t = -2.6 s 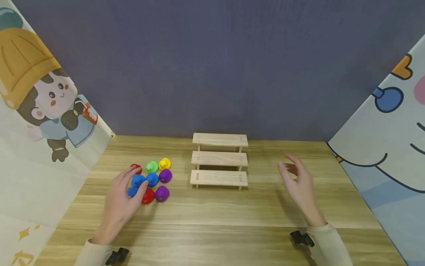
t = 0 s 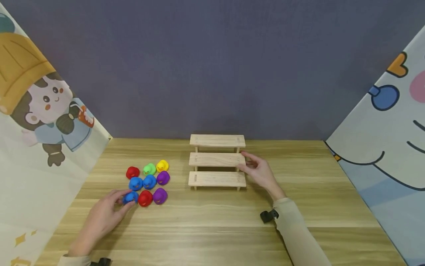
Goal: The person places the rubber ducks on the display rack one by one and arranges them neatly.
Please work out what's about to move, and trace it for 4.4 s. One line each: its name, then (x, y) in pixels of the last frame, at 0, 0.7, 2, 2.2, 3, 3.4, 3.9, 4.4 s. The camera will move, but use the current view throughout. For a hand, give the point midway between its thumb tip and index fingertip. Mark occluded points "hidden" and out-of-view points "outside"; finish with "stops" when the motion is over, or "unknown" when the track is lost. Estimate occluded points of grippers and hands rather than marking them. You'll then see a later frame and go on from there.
blue rubber duck: (131, 198) (131, 197) (139, 185) (146, 182) (175, 168) (188, 162) (201, 152) (211, 143)
left hand: (133, 199) (134, 198) (144, 186) (147, 185) (176, 169) (189, 162) (203, 150) (213, 141)

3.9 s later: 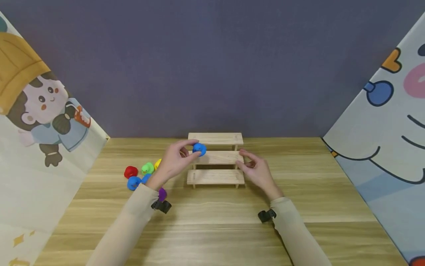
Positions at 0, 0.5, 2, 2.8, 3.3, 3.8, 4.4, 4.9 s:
blue rubber duck: (199, 150) (209, 141) (229, 137) stops
left hand: (200, 148) (211, 139) (233, 135) (234, 135) (227, 134) (213, 137) (184, 146) (164, 170)

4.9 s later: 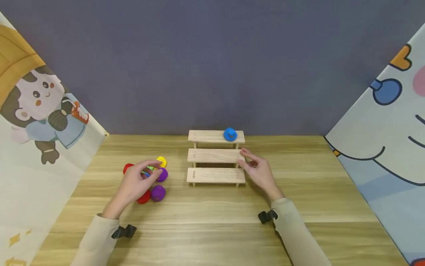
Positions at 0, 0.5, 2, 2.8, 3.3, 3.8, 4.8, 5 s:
red rubber duck: (144, 197) (144, 197) (144, 195) (149, 188) (155, 181) (169, 166) (203, 140) (207, 138)
left hand: (162, 169) (143, 194) (144, 198) (148, 191) (157, 183) (171, 169) (205, 139) (209, 136)

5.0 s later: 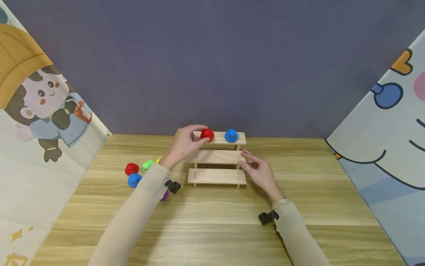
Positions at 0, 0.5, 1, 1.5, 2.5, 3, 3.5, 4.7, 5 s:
red rubber duck: (207, 136) (215, 135) stops
left hand: (209, 134) (218, 134) (220, 134) (221, 134) (207, 141) (188, 156) (169, 183) (160, 197) (160, 196)

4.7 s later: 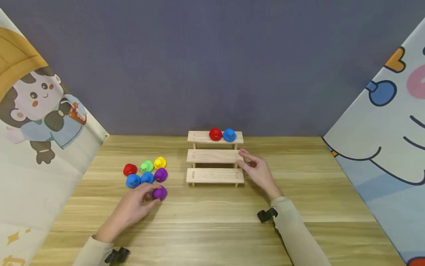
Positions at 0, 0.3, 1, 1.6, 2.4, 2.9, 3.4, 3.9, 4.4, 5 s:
purple rubber duck: (159, 193) (160, 193) (159, 190) (162, 177) (175, 152) (184, 142) (191, 138) (197, 136) (200, 135) (201, 134)
left hand: (160, 196) (160, 196) (159, 192) (163, 180) (176, 154) (186, 143) (193, 140) (199, 136) (203, 134) (204, 133)

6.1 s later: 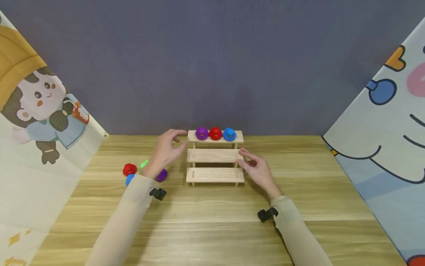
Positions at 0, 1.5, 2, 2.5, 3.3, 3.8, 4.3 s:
purple rubber duck: (161, 176) (160, 175) (159, 173) (160, 173) (162, 170) (173, 164) (185, 158)
left hand: (188, 138) (161, 177) (160, 175) (160, 173) (163, 171) (176, 165) (189, 159)

